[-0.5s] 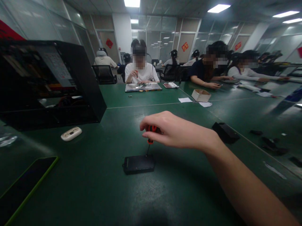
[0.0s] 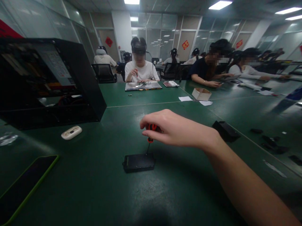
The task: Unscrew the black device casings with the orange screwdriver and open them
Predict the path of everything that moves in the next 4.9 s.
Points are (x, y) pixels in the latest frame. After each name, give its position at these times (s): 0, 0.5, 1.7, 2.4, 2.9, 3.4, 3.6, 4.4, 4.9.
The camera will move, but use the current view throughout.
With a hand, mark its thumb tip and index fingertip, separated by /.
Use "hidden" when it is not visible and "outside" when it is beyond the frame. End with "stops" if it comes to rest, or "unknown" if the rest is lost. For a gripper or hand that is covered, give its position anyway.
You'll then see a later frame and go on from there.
orange and black screwdriver: (151, 139) (144, 147) (138, 149) (139, 146) (163, 151) (174, 148) stops
right hand: (145, 134)/(144, 134) (139, 142)/(136, 142) (136, 145)/(130, 144) (135, 150)/(132, 149) (164, 143)/(165, 144) (174, 137)/(175, 139) (173, 134)/(175, 138) (170, 136)/(176, 144) (172, 135)/(177, 141)

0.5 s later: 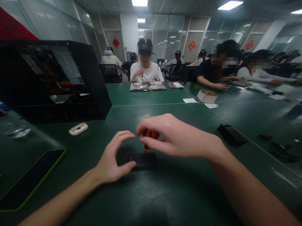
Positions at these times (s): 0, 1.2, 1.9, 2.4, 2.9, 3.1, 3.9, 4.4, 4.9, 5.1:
orange and black screwdriver: (148, 145) (140, 147) (141, 145) (166, 151) (177, 149) (177, 147) (175, 148) stops
left hand: (136, 161)/(135, 140) (141, 167)/(144, 154) (140, 167)/(142, 155) (151, 166)/(150, 155) (152, 167)/(151, 156) (152, 166)/(151, 155) (151, 166)/(152, 153) (151, 167)/(151, 154) stops
right hand: (143, 140)/(140, 140) (139, 143)/(134, 142) (138, 148)/(135, 147) (167, 143)/(167, 144) (177, 138)/(178, 140) (176, 135)/(178, 139) (173, 137)/(178, 145) (175, 136)/(179, 142) (175, 136)/(179, 142) (171, 140)/(176, 145)

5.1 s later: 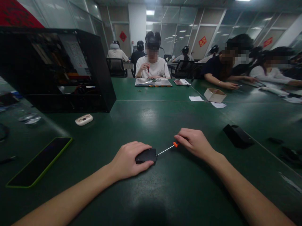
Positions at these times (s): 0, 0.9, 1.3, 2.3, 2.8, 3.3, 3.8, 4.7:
orange and black screwdriver: (176, 144) (164, 153) (163, 146) (158, 147) (158, 148) (155, 142) stops
black device casing with green circuit board: (144, 156) (143, 157) (140, 156) (144, 157) (144, 160) (144, 157) (152, 168) (279, 182)
flat black casing lid: (144, 154) (143, 154) (140, 151) (144, 154) (144, 155) (126, 130) (138, 134) (151, 147)
left hand: (151, 162)/(152, 149) (151, 161)/(152, 150) (142, 160)/(144, 147) (145, 161)/(145, 148) (146, 162)/(146, 149) (120, 124)/(133, 132) (136, 138)/(138, 134) (143, 146)/(149, 139)
right hand: (175, 137)/(179, 142) (161, 147)/(169, 152) (164, 149)/(165, 144) (161, 149)/(158, 144) (160, 151)/(156, 149) (159, 145)/(155, 142) (156, 176)/(151, 159) (199, 166)/(197, 149)

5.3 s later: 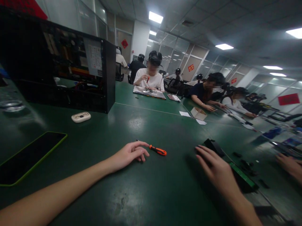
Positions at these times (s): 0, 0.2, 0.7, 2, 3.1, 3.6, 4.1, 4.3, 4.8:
orange and black screwdriver: (152, 148) (152, 148) (152, 148) (152, 148) (152, 148) (152, 148) (152, 148) (154, 146) (166, 144)
black device casing with green circuit board: (243, 178) (243, 178) (243, 178) (237, 174) (236, 171) stops
flat black casing lid: (204, 154) (233, 163) (234, 165) (236, 168) hidden (236, 169) stops
black device casing: (214, 148) (214, 148) (214, 148) (214, 148) (195, 144) (148, 159) (148, 158) (150, 159) (150, 162)
left hand: (147, 149)/(150, 146) (147, 150)/(150, 151) (144, 144)/(148, 152) (146, 147)/(149, 157) (145, 146)/(148, 150) (143, 150)/(149, 152) (143, 152)/(150, 151) (142, 152)/(149, 152) (149, 166)/(154, 156)
right hand: (199, 159)/(195, 149) (233, 167)/(231, 161) (233, 169)/(230, 162) (233, 164)/(228, 162) (196, 145)/(199, 143) (149, 168)/(152, 162) (149, 166)/(151, 160) (157, 156)/(155, 152) (171, 137)/(171, 139)

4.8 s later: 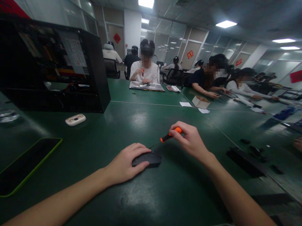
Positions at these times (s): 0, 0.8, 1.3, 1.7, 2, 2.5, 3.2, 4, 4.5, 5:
orange and black screwdriver: (164, 139) (160, 135) (159, 135) (159, 136) (156, 140) (151, 145) (151, 146) (152, 147) (178, 148) (177, 149)
right hand: (168, 131)/(169, 132) (155, 126)/(160, 128) (158, 129)/(158, 130) (159, 133)/(155, 131) (158, 137)/(153, 135) (150, 142)/(147, 141) (151, 148)/(144, 146) (153, 144)/(157, 144) (176, 141)/(186, 144) (176, 141)/(184, 146)

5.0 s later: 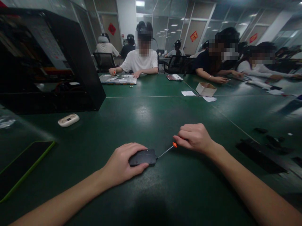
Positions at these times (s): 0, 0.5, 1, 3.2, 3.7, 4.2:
smartphone in green case: (22, 168) (22, 168) (22, 168) (28, 163) (26, 166) hidden
left hand: (146, 163)/(147, 151) (146, 164)/(148, 151) (146, 164)/(147, 151) (28, 173)/(16, 150) (31, 173)/(18, 149) unknown
right hand: (174, 137)/(184, 142) (176, 133)/(186, 139) (174, 135)/(183, 141) (171, 138)/(177, 139) stops

